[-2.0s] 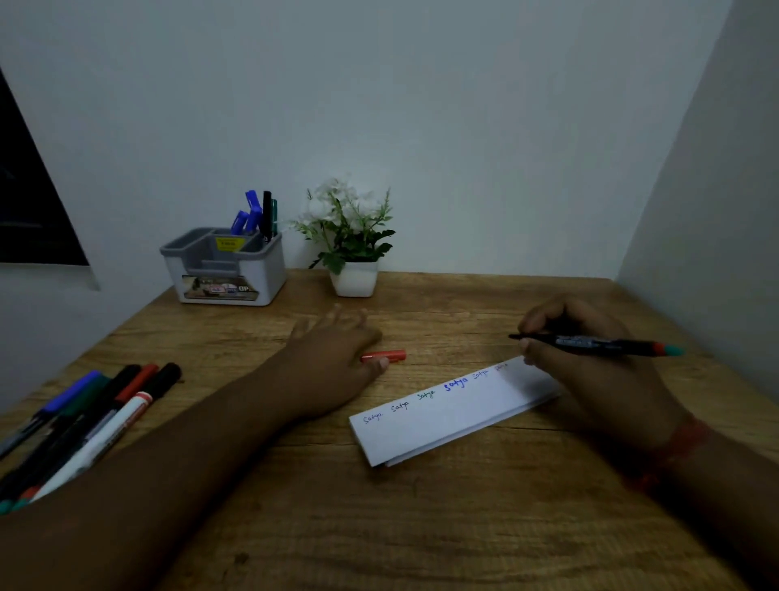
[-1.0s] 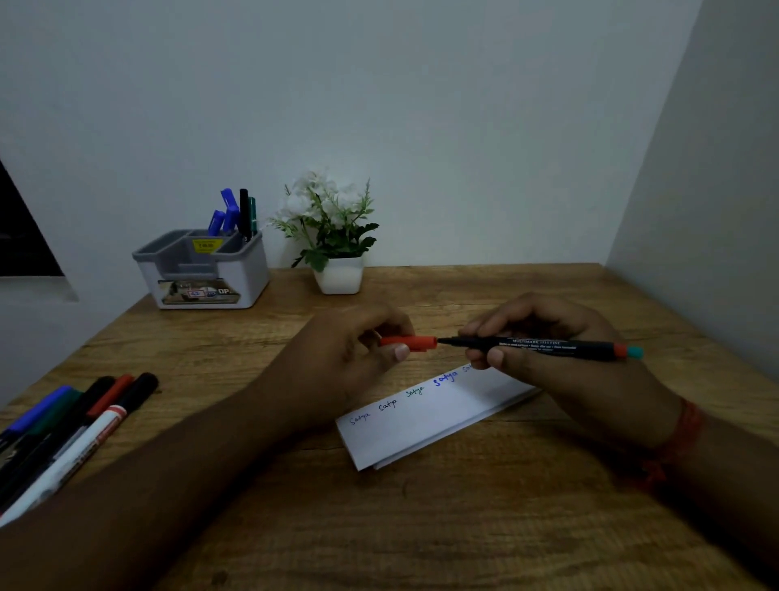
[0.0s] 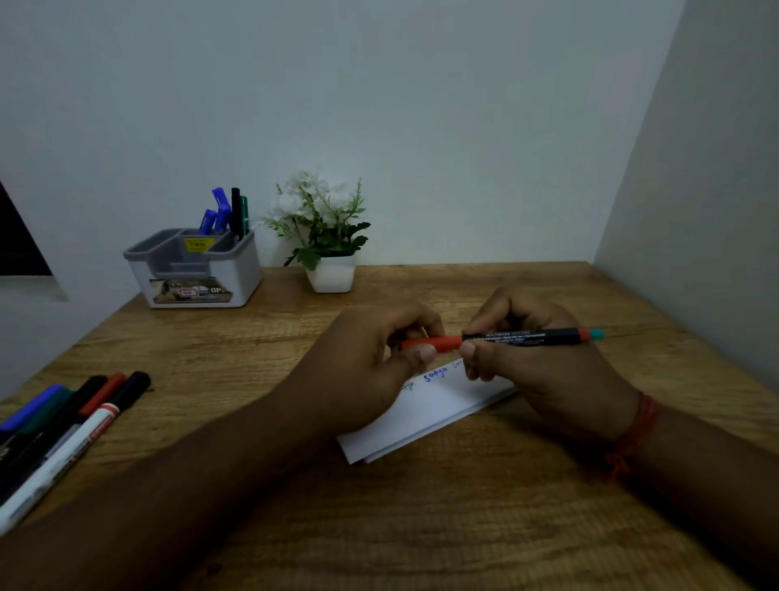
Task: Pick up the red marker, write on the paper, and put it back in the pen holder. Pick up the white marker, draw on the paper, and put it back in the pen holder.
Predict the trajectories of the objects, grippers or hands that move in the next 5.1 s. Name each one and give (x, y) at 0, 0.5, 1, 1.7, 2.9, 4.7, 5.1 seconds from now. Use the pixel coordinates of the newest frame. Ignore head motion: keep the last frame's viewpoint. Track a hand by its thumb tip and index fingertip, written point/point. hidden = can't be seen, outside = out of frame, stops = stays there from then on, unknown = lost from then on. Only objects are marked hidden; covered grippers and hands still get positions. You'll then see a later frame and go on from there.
red marker with black barrel: (509, 339) (466, 265) (249, 235) (192, 222) stops
red marker cap: (432, 345) (438, 320) hidden hidden (198, 214) stops
white marker: (67, 452) (67, 452) (67, 452) (67, 452) (111, 428) (536, 310) (519, 311)
thick black marker cap: (130, 390) (130, 390) (130, 390) (130, 390) hidden hidden (361, 349)
left hand: (435, 349)/(446, 338) (360, 291)/(350, 225) (190, 292)/(168, 229) (166, 293)/(156, 245) (202, 352)/(172, 358) (347, 284)/(352, 305) (387, 351)/(382, 329)
right hand: (463, 345)/(471, 337) (449, 272)/(443, 284) (269, 228)/(274, 231) (200, 203)/(197, 206) (440, 361)/(439, 338) (486, 289)/(495, 298) (475, 296)/(484, 304)

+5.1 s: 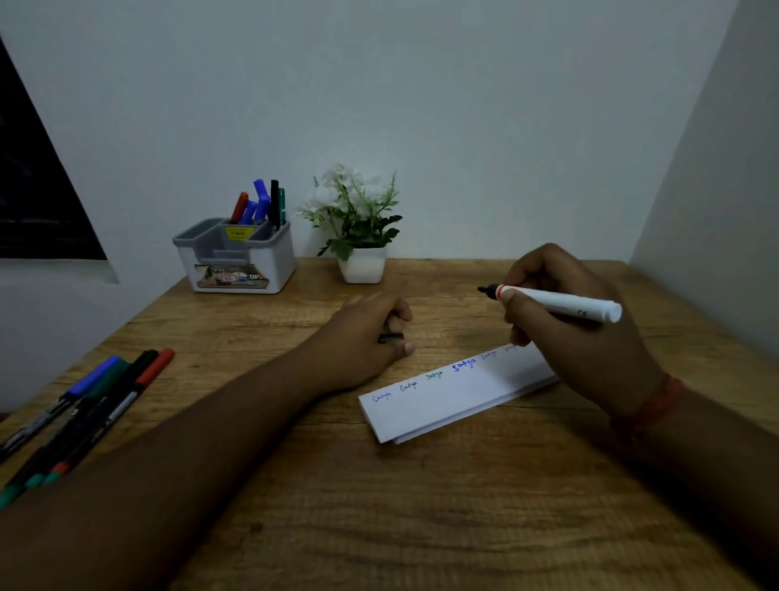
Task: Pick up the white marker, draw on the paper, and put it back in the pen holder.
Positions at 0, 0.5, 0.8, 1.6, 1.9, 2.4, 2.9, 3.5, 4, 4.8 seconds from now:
white marker: (553, 302) (587, 271) (588, 298) (466, 374) (457, 378) (454, 378) (459, 372) (465, 366) (470, 362) (527, 328)
left hand: (415, 341)/(410, 320) (418, 310)/(401, 255) (427, 328)/(414, 269) (423, 332)/(413, 279) (420, 330)/(408, 277) (407, 315)/(393, 263) (408, 317)/(395, 267) (411, 321)/(399, 269) (411, 322)/(399, 271) (403, 318)/(392, 268)
right hand: (506, 289)/(515, 297) (538, 270)/(527, 267) (541, 313)/(539, 313) (418, 391)/(416, 394) (406, 395)/(407, 397) (407, 399)/(407, 405) (412, 390)/(415, 400) (412, 386)/(418, 396) (423, 385)/(427, 395) (475, 329)/(475, 338)

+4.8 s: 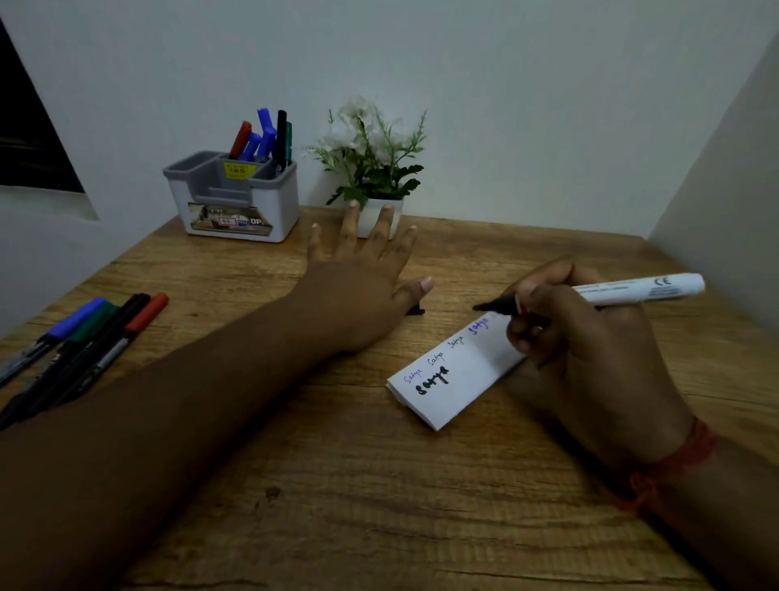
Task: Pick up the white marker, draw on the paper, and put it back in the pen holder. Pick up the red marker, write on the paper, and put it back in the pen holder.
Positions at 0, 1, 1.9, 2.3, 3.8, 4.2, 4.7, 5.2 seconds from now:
white marker: (593, 295) (552, 268) (528, 274) (523, 235) (181, 162) stops
thick black marker cap: (414, 311) (432, 276) (449, 278) (450, 245) (175, 137) stops
red marker with black barrel: (106, 356) (106, 356) (106, 356) (106, 356) (106, 356) (107, 363) (173, 312) (412, 237)
red marker cap: (147, 313) (147, 313) (147, 313) (147, 313) (147, 313) (157, 317) (265, 266) (375, 196)
left hand: (427, 278)/(414, 222) (435, 289)/(452, 268) (454, 289)/(465, 260) (459, 263)/(466, 236) (171, 269)/(169, 227) (180, 300)/(154, 292) (277, 274)/(268, 269) (368, 175)/(381, 171)
right hand: (523, 293)/(525, 303) (511, 263)/(516, 268) (504, 272)/(498, 268) (499, 231)/(485, 239) (141, 119)/(147, 94) (319, 255)/(320, 234) (484, 297)/(461, 290) (465, 361)/(452, 322)

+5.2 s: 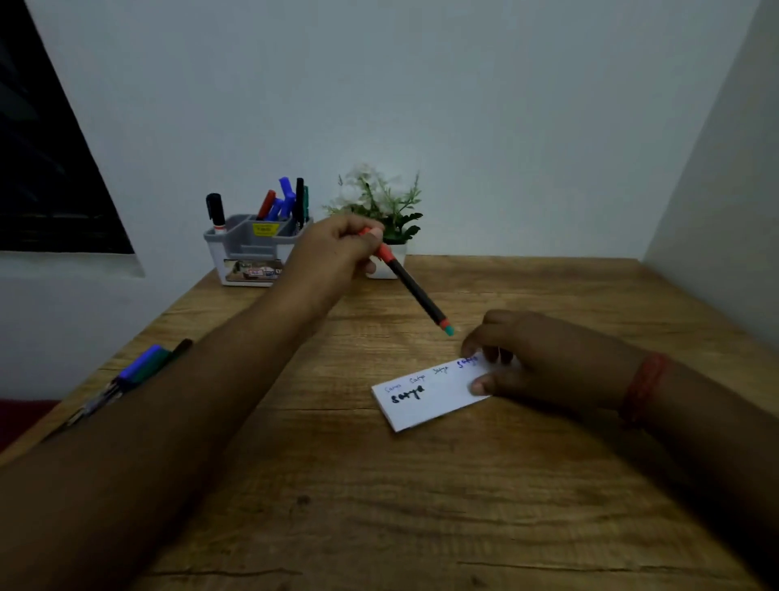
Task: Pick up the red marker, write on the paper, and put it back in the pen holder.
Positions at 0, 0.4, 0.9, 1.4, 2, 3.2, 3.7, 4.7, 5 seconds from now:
red marker with black barrel: (410, 281) (484, 275) (612, 282) (515, 314) (521, 326) (504, 350) (504, 347) (517, 344) (580, 309)
red marker cap: (380, 249) (433, 281) (359, 261) (397, 327) hidden hidden hidden hidden hidden
left hand: (373, 231)/(384, 228) (419, 277)/(426, 282) (349, 250)/(365, 271) (406, 328)/(402, 317) (424, 301)/(399, 246) (435, 327)/(419, 270) (436, 328)/(420, 273) (438, 331)/(422, 275) (438, 322)/(425, 267)
right hand: (468, 384)/(455, 350) (489, 280)/(466, 269) (535, 257)/(537, 280) (473, 304)/(469, 308) (453, 345)/(456, 335) (447, 379)/(456, 378) (449, 375)/(457, 376) (462, 368)/(467, 369) (499, 305)/(509, 307)

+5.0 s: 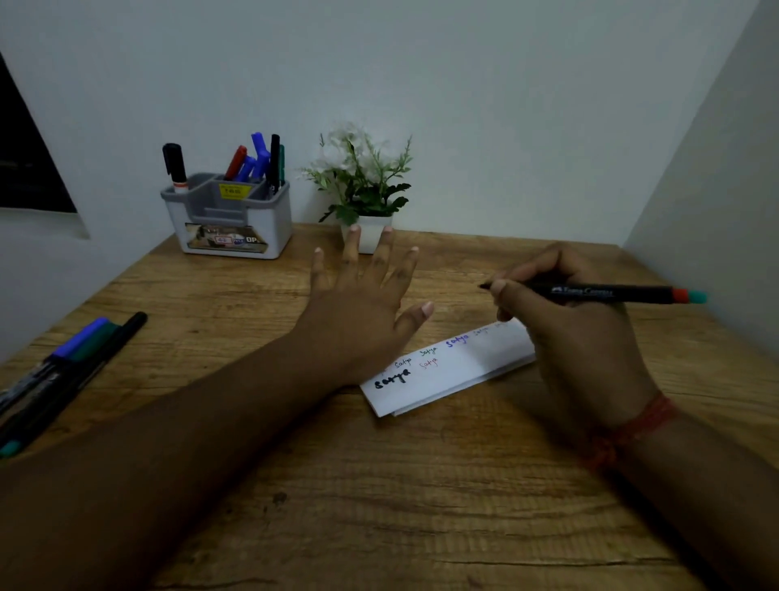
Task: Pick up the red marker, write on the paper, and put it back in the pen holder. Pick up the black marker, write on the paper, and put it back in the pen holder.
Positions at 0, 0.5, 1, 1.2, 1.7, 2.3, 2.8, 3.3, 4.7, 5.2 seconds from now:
red marker with black barrel: (594, 292) (558, 261) (524, 285) (527, 286) (527, 287) (513, 293) (492, 235) (278, 149) (190, 179) (190, 179)
red marker cap: hidden (381, 305) (398, 294) (412, 287) (419, 289) (447, 298) (444, 270) (306, 174) (185, 157) (185, 157)
black marker: (80, 379) (80, 379) (80, 379) (80, 379) (80, 379) (80, 379) (80, 379) hidden (93, 375) (158, 322)
slim black marker cap: (129, 329) (129, 329) (129, 329) (129, 329) (129, 329) (129, 329) (129, 329) hidden (132, 321) (189, 257)
left hand: (427, 302)/(414, 240) (390, 303)/(380, 264) (392, 292)/(404, 284) (404, 284)/(417, 275) (412, 288)/(426, 280) (436, 288)/(445, 305) (407, 259)/(390, 198) (207, 243)/(178, 172) (147, 317)/(124, 316) (200, 244)/(195, 258)
right hand: (496, 285)/(508, 288) (506, 257)/(502, 244) (484, 290)/(483, 275) (491, 287)/(483, 277) (488, 288)/(482, 278) (474, 297)/(475, 297) (462, 246)/(461, 244) (302, 174)/(298, 170) (246, 237)/(221, 195) (346, 296)/(325, 254)

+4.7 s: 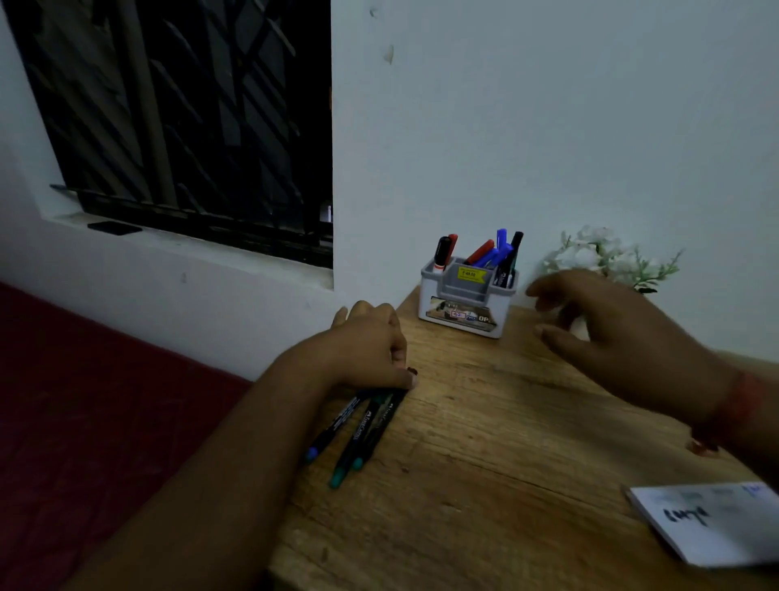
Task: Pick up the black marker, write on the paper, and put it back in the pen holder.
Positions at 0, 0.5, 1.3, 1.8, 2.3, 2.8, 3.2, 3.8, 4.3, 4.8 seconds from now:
black marker: (385, 418) (475, 397) outside outside outside outside outside outside outside outside
slim black marker cap: (408, 378) (488, 342) (766, 407) (660, 388) (655, 431) (669, 439) stops
left hand: (420, 378)/(399, 371) (497, 333)/(484, 341) (730, 388)/(737, 412) (650, 373)/(645, 397) (666, 438)/(646, 421) (689, 410)/(649, 351) (718, 448)/(676, 372) (710, 447)/(670, 372) stops
right hand: (536, 333)/(524, 296) (673, 421)/(640, 371) outside outside outside outside outside (776, 516)/outside outside outside

